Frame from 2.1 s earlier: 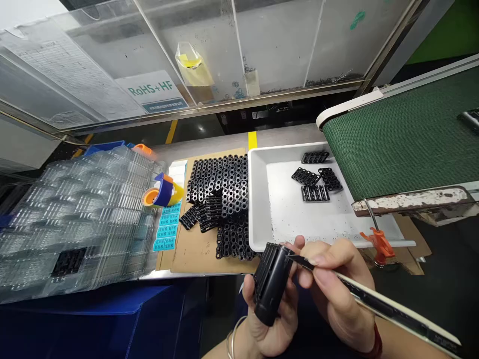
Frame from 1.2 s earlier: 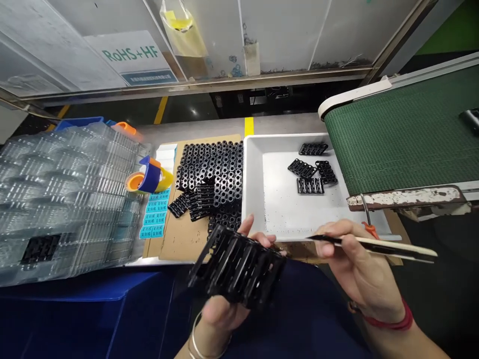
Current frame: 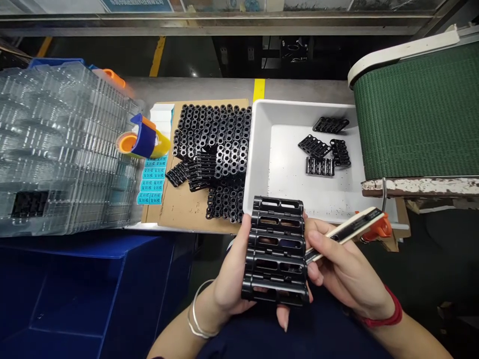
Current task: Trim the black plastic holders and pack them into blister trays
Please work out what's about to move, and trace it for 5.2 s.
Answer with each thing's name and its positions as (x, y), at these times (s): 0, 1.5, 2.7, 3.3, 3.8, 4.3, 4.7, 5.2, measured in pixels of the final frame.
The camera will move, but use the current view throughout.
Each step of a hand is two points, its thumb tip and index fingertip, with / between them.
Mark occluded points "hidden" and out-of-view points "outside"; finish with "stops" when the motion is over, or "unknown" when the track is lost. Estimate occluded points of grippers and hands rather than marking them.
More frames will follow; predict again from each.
cream-handled trimming knife: (343, 233) (341, 311) (379, 277) (339, 206) (308, 175) (349, 273) (387, 293) (468, 299)
black plastic holder: (276, 250) (254, 244) (220, 227) (207, 203) hidden hidden hidden hidden
black plastic holder: (320, 167) (320, 167) (320, 167) (320, 167) (315, 162) (274, 239) (286, 263) (282, 275)
left hand: (251, 211)/(313, 223) (223, 246)/(295, 250) (196, 236)/(233, 215) (206, 197)/(203, 197) (184, 211)/(183, 208) (277, 252)/(271, 194) (292, 256)/(301, 227) (308, 283)/(302, 239)
right hand: (307, 229)/(311, 253) (306, 289)/(297, 287) (331, 245)/(327, 247) (322, 182)/(309, 183) (306, 166)/(311, 162) (296, 240)/(310, 246) (314, 245)/(339, 251) (356, 250)/(346, 242)

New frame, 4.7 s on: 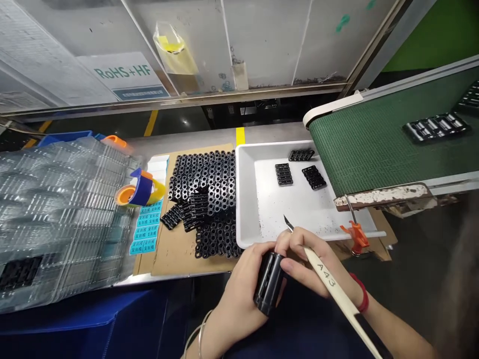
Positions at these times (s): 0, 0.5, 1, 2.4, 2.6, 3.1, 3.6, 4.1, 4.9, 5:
cream-handled trimming knife: (333, 287) (363, 276) (352, 290) (355, 291) (355, 297) (349, 293) (339, 269) (362, 269) (363, 268) (357, 279)
black plastic holder: (269, 282) (268, 293) (274, 300) (264, 274) (265, 274) (265, 274) (258, 273) (236, 267) (284, 266) (273, 275)
left hand: (279, 278)/(280, 249) (293, 299)/(279, 259) (291, 306)/(289, 269) (250, 260)/(276, 251) (254, 261)/(275, 256) (249, 262)/(276, 261) (242, 263)/(267, 253) (241, 289)/(243, 238) (288, 313)/(251, 222) (284, 329)/(256, 224)
right hand: (281, 260)/(304, 262) (310, 258)/(299, 253) (302, 270)/(304, 279) (305, 260)/(308, 264) (305, 263)/(310, 265) (304, 268)/(307, 272) (310, 261)/(313, 265) (334, 231)/(316, 235) (305, 235)/(321, 242) (298, 243)/(313, 249)

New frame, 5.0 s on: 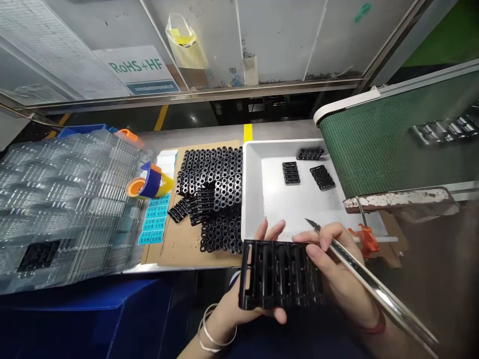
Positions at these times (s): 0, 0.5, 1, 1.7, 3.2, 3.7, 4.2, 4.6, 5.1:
cream-handled trimming knife: (372, 284) (360, 259) (328, 251) (326, 245) (332, 309) (336, 307) (340, 306) stops
black plastic holder: (281, 274) (255, 249) (270, 259) (273, 259) (254, 253) stops
left hand: (290, 330)/(263, 221) (232, 229)/(281, 232) (252, 232)/(307, 241) (255, 232)/(309, 246) (235, 253)/(289, 257) (235, 252)/(288, 258) (234, 253)/(291, 272) (234, 254)/(292, 287) (237, 254)/(293, 288)
right hand: (307, 243)/(323, 250) (317, 243)/(310, 247) (295, 246)/(299, 265) (291, 243)/(301, 266) (295, 283)/(292, 290) (292, 277)/(292, 290) (293, 274)/(295, 288) stops

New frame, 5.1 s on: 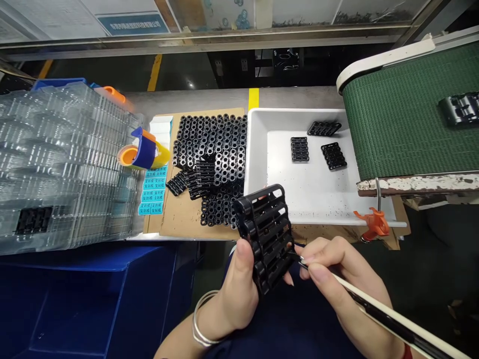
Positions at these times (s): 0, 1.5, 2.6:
cream-handled trimming knife: (370, 308) (364, 306) (357, 304)
left hand: (242, 236)/(306, 276) (238, 233)/(300, 273) (240, 228)/(300, 248)

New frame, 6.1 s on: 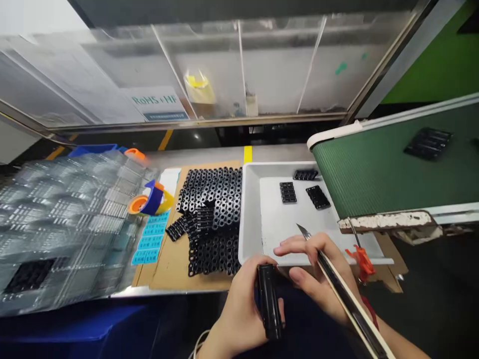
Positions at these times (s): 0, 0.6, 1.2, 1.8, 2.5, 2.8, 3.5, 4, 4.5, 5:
cream-handled trimming knife: (343, 296) (352, 293) (340, 283) (343, 288) (347, 294) (348, 298) (339, 276) (334, 264) (339, 320) (342, 330)
black plastic holder: (269, 300) (272, 265) (273, 294) (276, 295) (280, 303) (281, 302) (276, 294) (272, 289) (265, 300) (267, 305)
left hand: (279, 299)/(277, 268) (276, 277)/(275, 259) (271, 262)/(281, 282) (275, 269)/(287, 284) (279, 272)/(288, 287) (279, 272)/(289, 291) unknown
right hand: (293, 271)/(313, 277) (304, 247)/(313, 256) (303, 273)/(305, 281) (303, 281)/(308, 296) (312, 283)/(313, 295) (306, 287)/(313, 300) unknown

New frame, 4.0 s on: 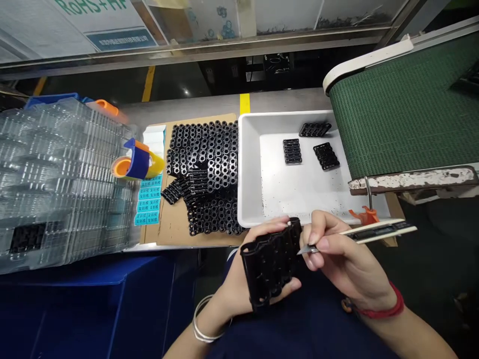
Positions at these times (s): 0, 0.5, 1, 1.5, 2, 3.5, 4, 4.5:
cream-handled trimming knife: (359, 236) (366, 309) (367, 321) (331, 249) (345, 314) (279, 252) (308, 183) (312, 170)
black plastic holder: (272, 262) (263, 275) (267, 281) (255, 264) (250, 265) (192, 221) hidden hidden
black plastic holder: (326, 157) (326, 157) (326, 157) (326, 157) (326, 157) (326, 157) (326, 157) (304, 156)
left hand: (292, 286)/(281, 225) (290, 291)/(293, 241) (284, 290)/(290, 244) (282, 268)/(263, 234) (286, 274)/(259, 232) (186, 212)/(187, 210) (178, 214)/(181, 207) (169, 216)/(154, 205)
right hand: (313, 241)/(319, 247) (301, 272)/(310, 292) (302, 279)/(304, 299) (282, 257)/(290, 263) (300, 287)/(277, 286) (258, 202)/(260, 197) (305, 166)/(310, 164) (302, 156)/(304, 161)

